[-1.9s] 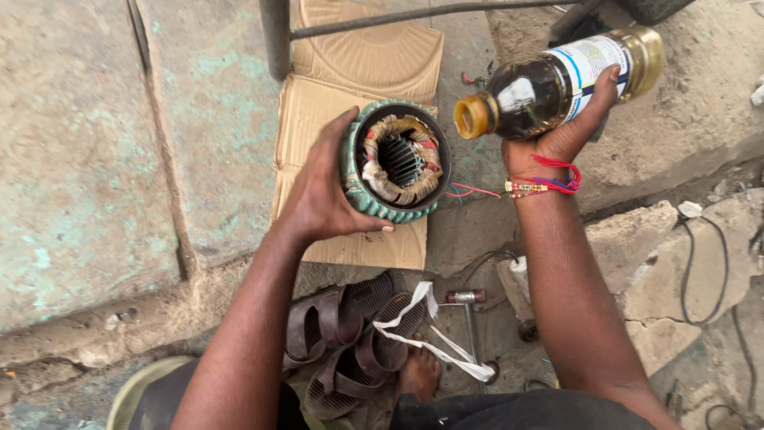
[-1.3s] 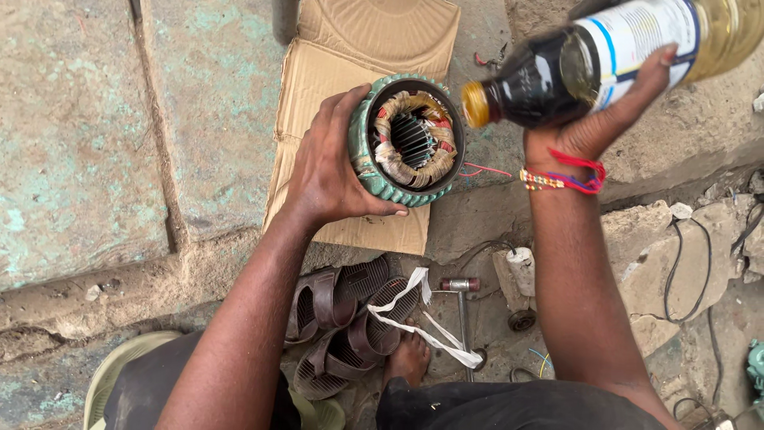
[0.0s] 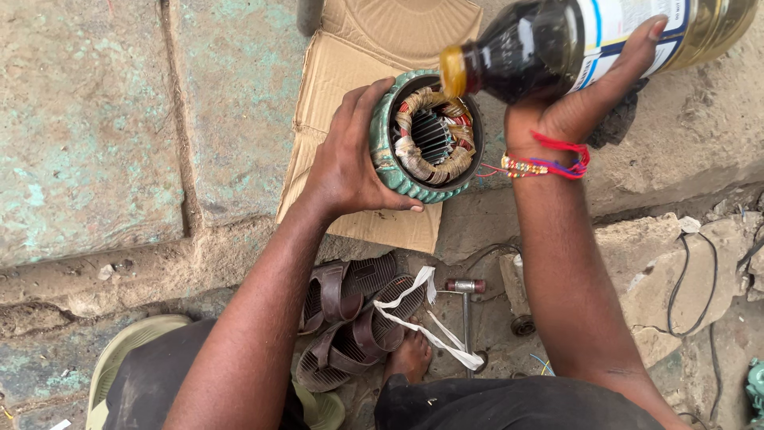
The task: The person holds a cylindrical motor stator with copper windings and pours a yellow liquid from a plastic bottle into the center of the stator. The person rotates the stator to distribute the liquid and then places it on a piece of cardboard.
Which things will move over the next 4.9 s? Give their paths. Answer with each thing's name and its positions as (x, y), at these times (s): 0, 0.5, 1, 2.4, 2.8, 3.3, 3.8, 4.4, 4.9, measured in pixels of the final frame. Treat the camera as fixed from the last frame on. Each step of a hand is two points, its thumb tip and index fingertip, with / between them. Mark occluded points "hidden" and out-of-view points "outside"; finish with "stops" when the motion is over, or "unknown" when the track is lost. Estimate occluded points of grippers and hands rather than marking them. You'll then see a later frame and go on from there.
labelled plastic bottle of yellow liquid: (603, 38) (587, 65) (591, 64) (588, 80) (583, 81) (581, 80) (582, 87) (590, 101) (599, 112)
right hand: (663, 42)/outside (657, 66)/(611, 28) (663, 76)/(634, 22) (677, 85)/(629, 42) (661, 90)/(628, 42) (665, 87)/(633, 38) (667, 98)/(630, 44) (673, 106)/(629, 52) (686, 113)/(632, 61)

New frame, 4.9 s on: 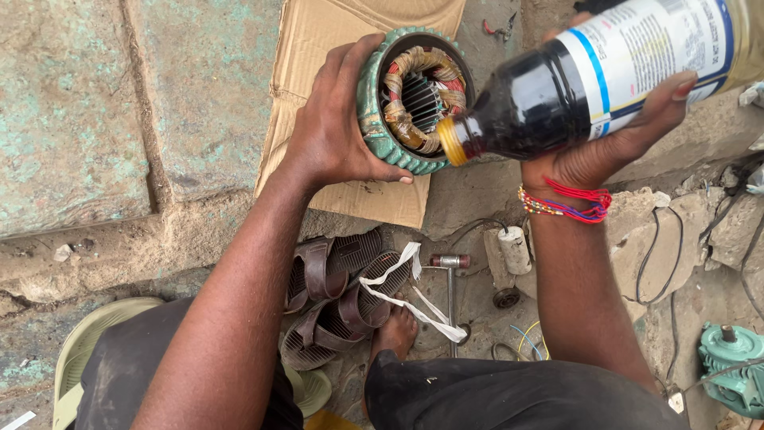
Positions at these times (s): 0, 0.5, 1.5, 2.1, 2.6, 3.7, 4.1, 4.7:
labelled plastic bottle of yellow liquid: (603, 78) (635, 75) outside outside outside (603, 24) (577, 104) (552, 89)
left hand: (411, 184)/(377, 36) (410, 186)/(376, 34) (405, 178)/(376, 22) (404, 179)/(375, 23) (405, 179)/(377, 26) (405, 172)/(378, 21) stops
right hand: (697, 79)/(640, 21) (727, 85)/(669, 25) (707, 3)/outside outside outside (684, 26)/outside (617, 81)/(546, 81) (560, 90)/(490, 102)

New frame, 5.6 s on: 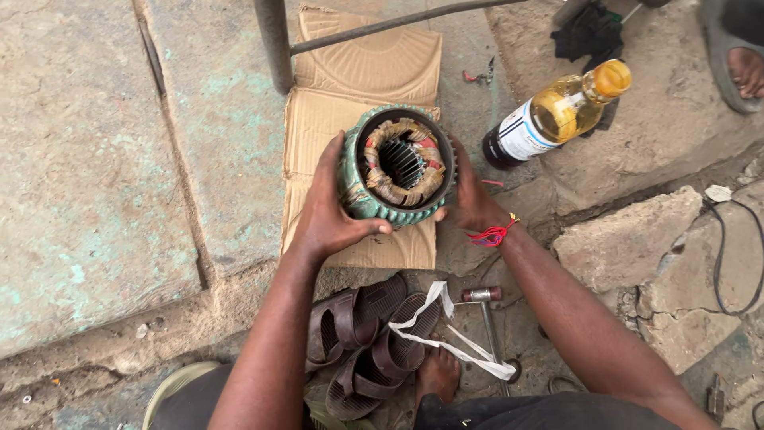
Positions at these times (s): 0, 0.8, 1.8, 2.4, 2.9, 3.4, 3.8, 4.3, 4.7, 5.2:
green ribbed motor stator with windings: (398, 165) (383, 116) (390, 107) (385, 134) (392, 176) stops
left hand: (394, 236)/(335, 133) (361, 88)/(326, 74) (342, 104)/(332, 96) (344, 163)/(332, 146) (383, 322)/(374, 290) (371, 346)/(370, 339) (380, 349)/(370, 335) (370, 347)/(369, 333) (378, 349)/(368, 333) (371, 347)/(369, 330)
right hand: (431, 221)/(445, 128) (435, 68)/(422, 93) (440, 71)/(435, 86) (438, 114)/(437, 136) (467, 263)/(461, 262) (442, 414)/(451, 420) (446, 393)/(457, 407) (449, 390)/(458, 403) (448, 390)/(463, 407) (454, 398)/(475, 407)

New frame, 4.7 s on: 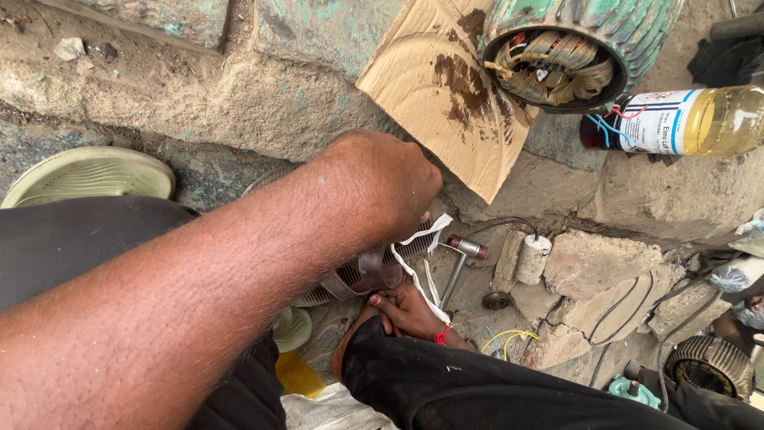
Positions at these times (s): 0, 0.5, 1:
left hand: (410, 226)/(397, 202) (402, 219)/(398, 200) (405, 229)/(384, 210)
right hand: (374, 298)/(378, 318) (374, 307)/(389, 323) (378, 322)/(392, 337)

